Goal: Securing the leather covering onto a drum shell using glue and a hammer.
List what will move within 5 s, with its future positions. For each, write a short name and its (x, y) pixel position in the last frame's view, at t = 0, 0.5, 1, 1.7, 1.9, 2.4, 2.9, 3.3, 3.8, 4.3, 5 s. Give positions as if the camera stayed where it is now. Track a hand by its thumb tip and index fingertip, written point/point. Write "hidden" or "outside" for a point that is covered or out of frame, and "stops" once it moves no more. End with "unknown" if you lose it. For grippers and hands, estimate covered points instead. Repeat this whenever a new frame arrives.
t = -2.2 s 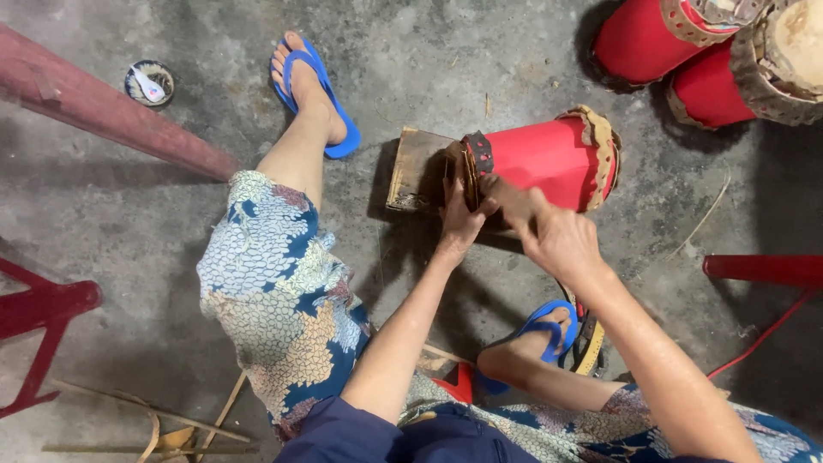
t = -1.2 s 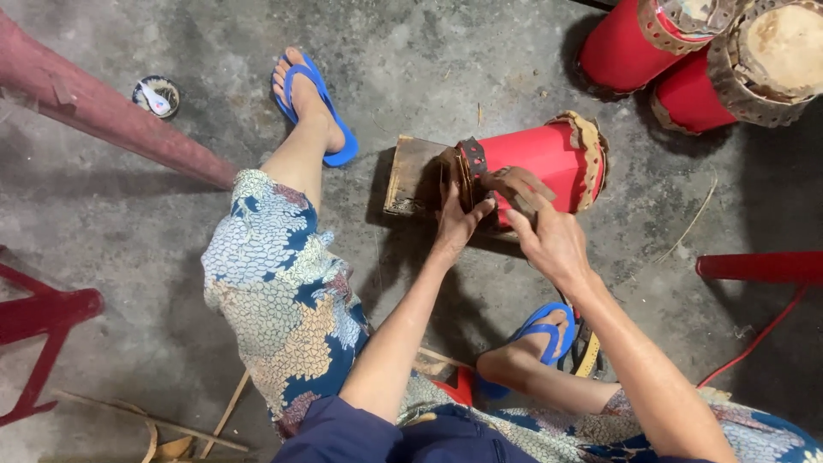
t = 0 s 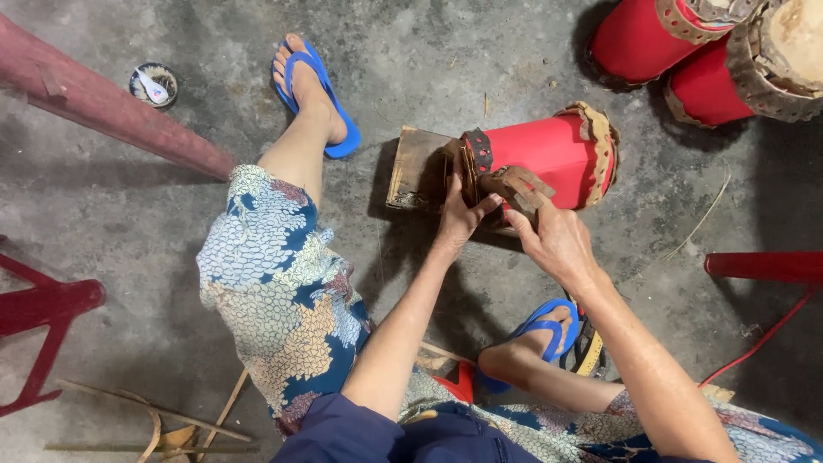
claw hammer with wooden handle: (522, 197) (512, 194) (513, 195) (500, 187) (497, 188) (495, 187) (499, 184) (504, 188) (499, 176) (488, 189) (485, 194)
left hand: (511, 193)/(463, 148) (506, 194)/(463, 149) (513, 191)/(465, 144) (506, 192)/(464, 155) (498, 197)/(478, 167) (505, 202)/(472, 156) (508, 201)/(469, 158) (510, 202)/(472, 160) (503, 194)/(464, 155) (489, 196)/(453, 157) (487, 195)/(457, 151)

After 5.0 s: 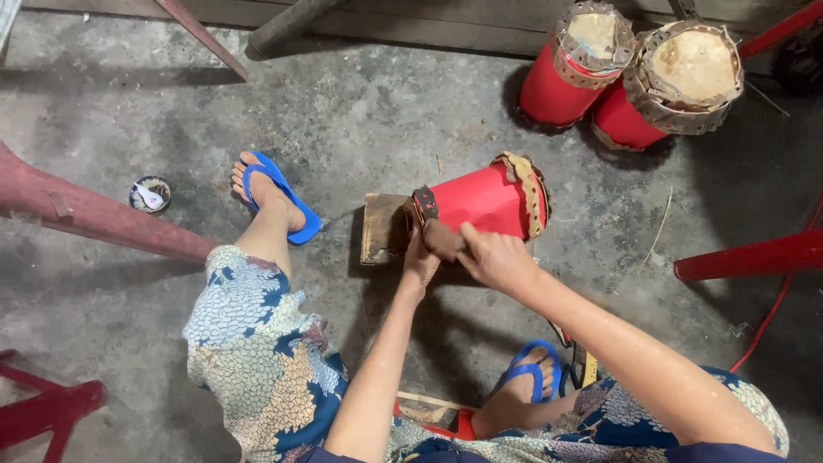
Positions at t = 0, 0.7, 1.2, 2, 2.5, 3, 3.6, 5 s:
claw hammer with wooden handle: (447, 240) (477, 212) (479, 220) (461, 235) (453, 241) (470, 228) (465, 230) (459, 222)
left hand: (452, 241)/(420, 207) (468, 230)/(422, 199) (468, 236)/(415, 202) (467, 237)/(415, 200) (466, 233)/(420, 198) (471, 233)/(427, 200) (465, 227)/(417, 197) (467, 236)/(418, 202)
right hand: (459, 260)/(469, 244) (469, 232)/(480, 209) (469, 239)/(480, 211) (459, 255)/(475, 241) (461, 259)/(471, 244) (462, 246)/(484, 237) (459, 247)/(474, 231) (452, 242)/(467, 230)

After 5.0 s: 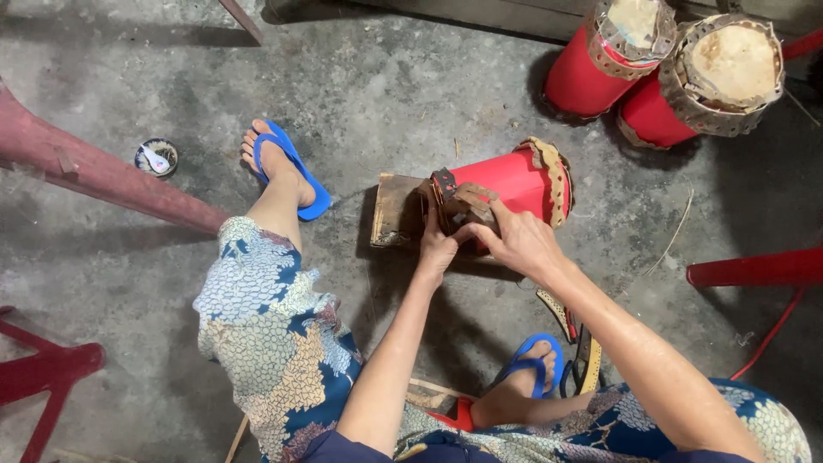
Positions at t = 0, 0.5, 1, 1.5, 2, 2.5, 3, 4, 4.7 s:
claw hammer with wooden handle: (480, 208) (482, 212) (479, 213) (470, 215) (478, 222) (473, 212) (481, 213) (463, 231) (472, 226)
right hand: (471, 230)/(486, 217) (475, 230)/(489, 212) (477, 235)/(487, 214) (471, 237)/(485, 223) (479, 243)/(488, 224) (473, 237)/(478, 209) (479, 235)/(493, 221) (472, 252)/(486, 234) (475, 243)/(493, 235)

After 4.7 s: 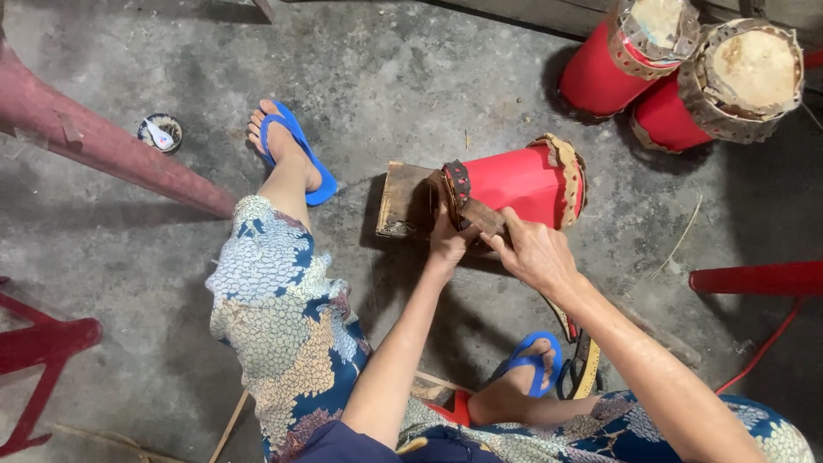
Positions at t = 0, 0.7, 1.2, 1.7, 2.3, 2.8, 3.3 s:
claw hammer with wooden handle: (486, 219) (493, 208) (527, 197) (486, 216) (522, 206) (678, 249) (634, 291)
left hand: (495, 214)/(455, 182) (497, 214)/(453, 179) (496, 217)/(457, 187) (495, 217)/(453, 184) (500, 210)/(447, 170) (488, 218)/(450, 181) (433, 198)/(418, 183)
right hand: (488, 236)/(506, 229) (486, 226)/(496, 198) (501, 215)/(508, 203) (493, 238)/(506, 221) (495, 225)/(521, 224) (670, 258)/(683, 266) (624, 302)/(649, 306)

